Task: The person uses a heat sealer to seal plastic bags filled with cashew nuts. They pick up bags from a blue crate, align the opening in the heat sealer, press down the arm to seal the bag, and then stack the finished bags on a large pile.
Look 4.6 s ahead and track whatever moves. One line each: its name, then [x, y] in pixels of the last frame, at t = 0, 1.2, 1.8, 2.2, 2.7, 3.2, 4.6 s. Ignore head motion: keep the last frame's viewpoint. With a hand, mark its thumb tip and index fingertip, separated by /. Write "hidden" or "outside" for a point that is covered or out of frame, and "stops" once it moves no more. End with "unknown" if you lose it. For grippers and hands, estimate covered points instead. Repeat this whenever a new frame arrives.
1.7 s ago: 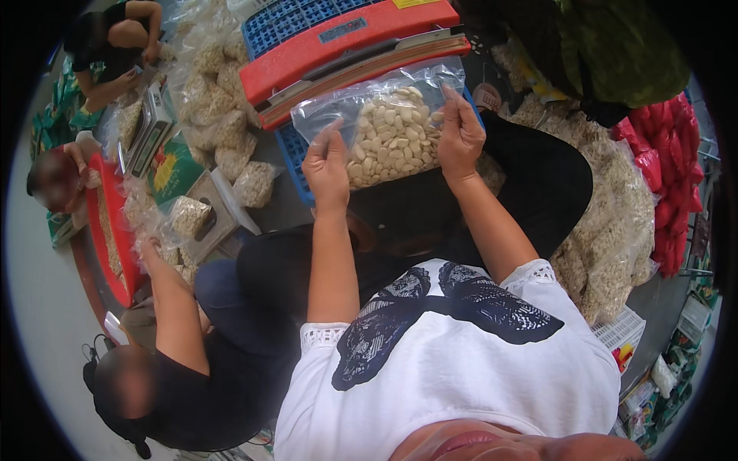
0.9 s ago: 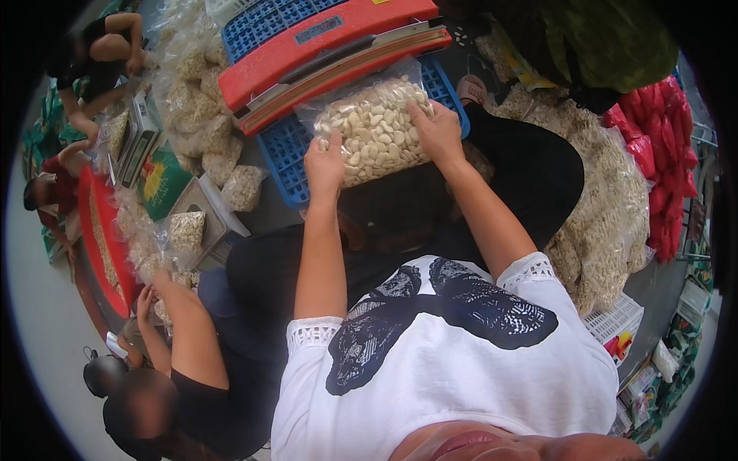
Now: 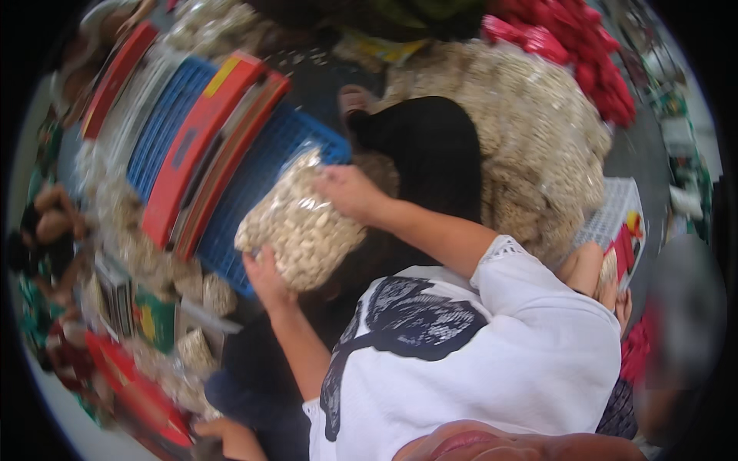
clear plastic bag of nuts: [300, 221] [549, 179] hidden hidden hidden hidden hidden
clear plastic bag of nuts: hidden [589, 230] [554, 228] [548, 168] [295, 204] [249, 222] [245, 291]
left hand: [268, 242]/[256, 230] [478, 141]/[473, 139] [455, 185]/[454, 180] [498, 209]/[462, 136] [246, 216]/[249, 178] [208, 248]/[203, 225] [211, 285]/[194, 285]
right hand: [316, 181]/[314, 189] [553, 167]/[577, 163] [583, 206]/[587, 207] [600, 121]/[590, 139] [280, 114]/[294, 118] [267, 134]/[300, 135] [177, 301]/[187, 298]

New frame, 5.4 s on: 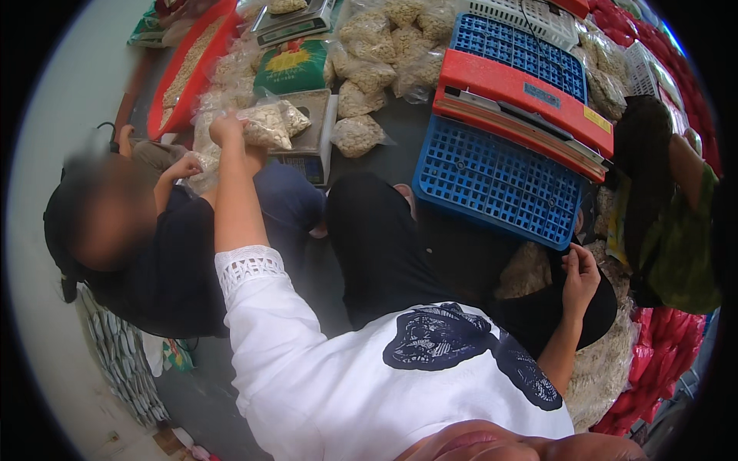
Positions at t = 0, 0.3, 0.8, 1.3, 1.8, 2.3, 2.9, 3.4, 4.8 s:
clear plastic bag of nuts: [265, 127] [288, 117] [341, 160] [321, 170] [310, 127] [310, 127] hidden hidden hidden
clear plastic bag of nuts: [357, 135] [357, 135] [357, 135] [357, 135] [357, 135] [362, 135] [372, 96] [505, 197] [506, 191]
left hand: [232, 107]/[235, 120] [258, 97]/[258, 109] [321, 143]/[317, 149] [299, 166]/[295, 166] [292, 149]/[282, 151] [356, 143]/[359, 131] [348, 79]/[352, 84] [457, 151]/[443, 158] [443, 138]/[448, 124]
right hand: [574, 250]/[572, 244] [558, 251]/[555, 246] [550, 244]/[547, 240] [545, 242]/[542, 238] [541, 243]/[538, 241] [540, 261]/[538, 257] [476, 189]/[479, 170] [540, 202]/[545, 201] [560, 191]/[559, 186]

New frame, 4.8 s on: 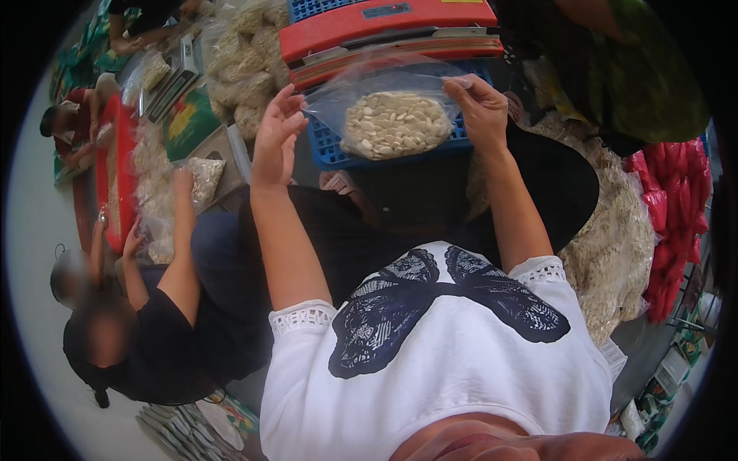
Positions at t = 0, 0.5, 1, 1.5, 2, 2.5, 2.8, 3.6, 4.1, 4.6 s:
clear plastic bag of nuts: [390, 118] [399, 119] [402, 114] [404, 109] [392, 117] [390, 119] [397, 110] [413, 119] [415, 124] [623, 280]
red heat sealer's press arm with black handle: [392, 38] [392, 38] [392, 38] [392, 38] [395, 53] [394, 52] [391, 36] [400, 39] stops
left hand: [300, 111]/[303, 95] [316, 92]/[324, 93] [327, 71]/[326, 79] [340, 80]/[343, 85] [338, 75]/[347, 80] [329, 88]/[333, 91] [338, 100]/[339, 104] [378, 106]/[362, 114] [384, 110]/[379, 104] [593, 284]/[599, 256]
right hand: [448, 84]/[444, 80] [468, 78]/[471, 74] [449, 48]/[451, 54] [452, 50]/[462, 54] [407, 68]/[394, 48] [405, 65]/[393, 47] [422, 51]/[408, 29] [450, 94]/[463, 93] [459, 105]/[462, 94] [658, 304]/[663, 296]

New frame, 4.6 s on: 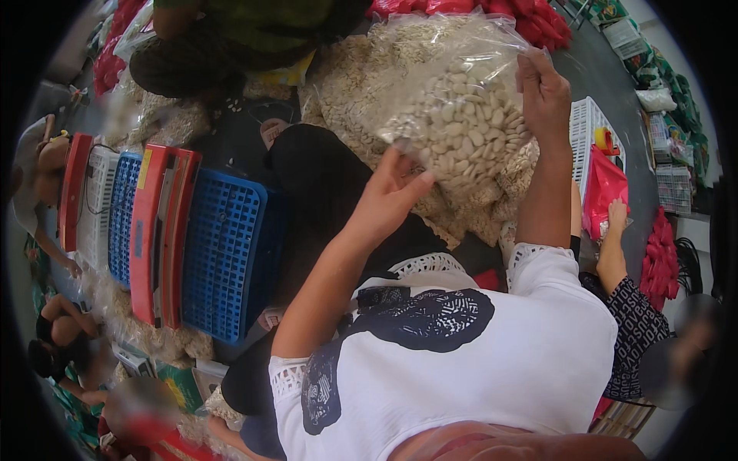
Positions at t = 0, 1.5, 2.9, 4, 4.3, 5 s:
clear plastic bag of nuts: hidden [139, 329] [175, 344] [202, 286] [210, 275] [216, 274]
clear plastic bag of nuts: hidden [175, 317] [252, 327] [234, 338] stops
left hand: [428, 176]/[413, 141] [143, 326]/[146, 342] [148, 344]/[147, 343] [165, 324]/[157, 334] [175, 354]/[156, 350] [171, 303]/[178, 304]
right hand: [519, 63]/[513, 51] [305, 72]/[310, 70] [188, 345]/[164, 335] [207, 238]/[197, 239] [204, 238]/[195, 236] [188, 208]/[185, 208]

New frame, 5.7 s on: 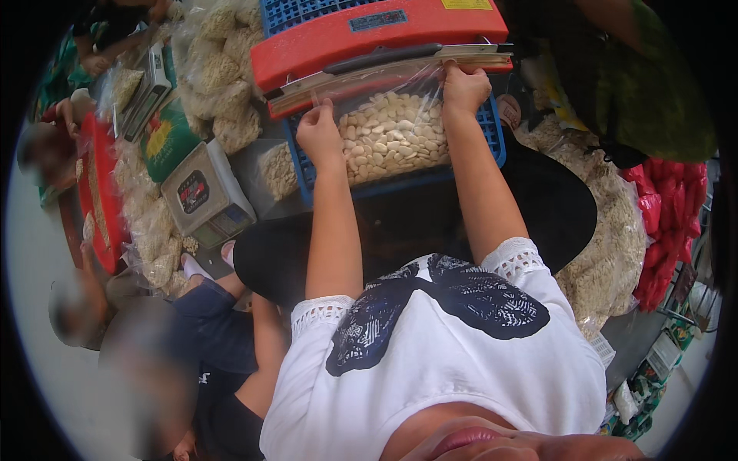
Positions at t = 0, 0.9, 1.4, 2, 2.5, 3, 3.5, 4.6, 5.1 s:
clear plastic bag of nuts: [390, 130] [383, 138] [371, 136] [389, 120] [409, 140] [512, 208] [604, 272] hidden hidden
clear plastic bag of nuts: [277, 171] [277, 171] [277, 171] [277, 171] [277, 171] hidden hidden [217, 175] [387, 149]
left hand: [317, 100]/[321, 104] [319, 99]/[329, 104] [318, 119]/[318, 120] [373, 137]/[353, 127] [374, 128]/[362, 129] [478, 189]/[479, 167] [551, 242]/[553, 233] [184, 162]/[186, 158] [315, 131]/[313, 128]
right hand: [448, 57]/[453, 66] [398, 91]/[385, 69] [396, 89]/[386, 65] [423, 109]/[428, 104] [448, 112]/[459, 115] [578, 220]/[576, 198] [612, 263]/[621, 268] [589, 189]/[589, 173] [417, 128]/[425, 124]

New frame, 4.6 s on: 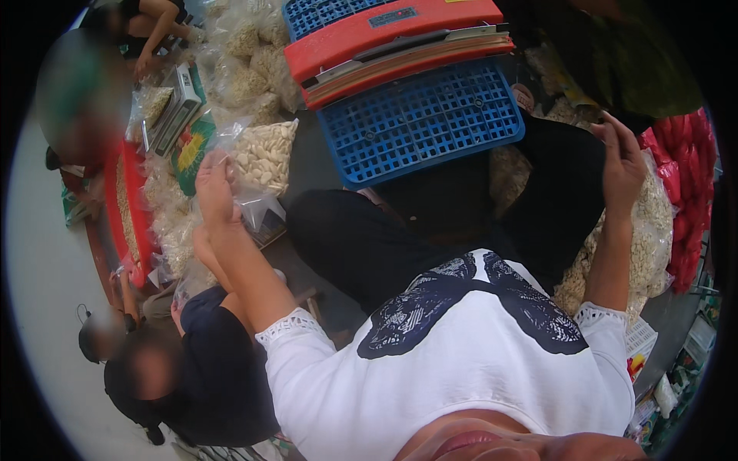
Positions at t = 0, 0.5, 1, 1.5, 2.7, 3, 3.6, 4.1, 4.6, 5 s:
clear plastic bag of nuts: [259, 158] [420, 126] [423, 125] [421, 119] [424, 116] [417, 120] [412, 123] [426, 112] [429, 116] [438, 128]
red heat sealer's press arm with black handle: [400, 44] [400, 44] [400, 44] [400, 44] [400, 44] [403, 55] [403, 64] [398, 47] stops
left hand: [224, 153]/[227, 149] [351, 113]/[349, 111] [313, 118]/[308, 117] [344, 105]/[345, 99] [355, 95]/[360, 101] [355, 92]/[365, 100] [351, 98]/[357, 105] [376, 108]/[370, 115] [403, 110]/[390, 111] [407, 115]/[397, 117]
right hand: [604, 134]/[601, 120] [442, 106]/[449, 103] [479, 89]/[469, 87] [493, 84]/[482, 78] [459, 44]/[464, 51] [423, 71]/[409, 49] [420, 78]/[408, 57] [466, 76]/[474, 69] [482, 83]/[481, 88] [479, 94]/[476, 102]

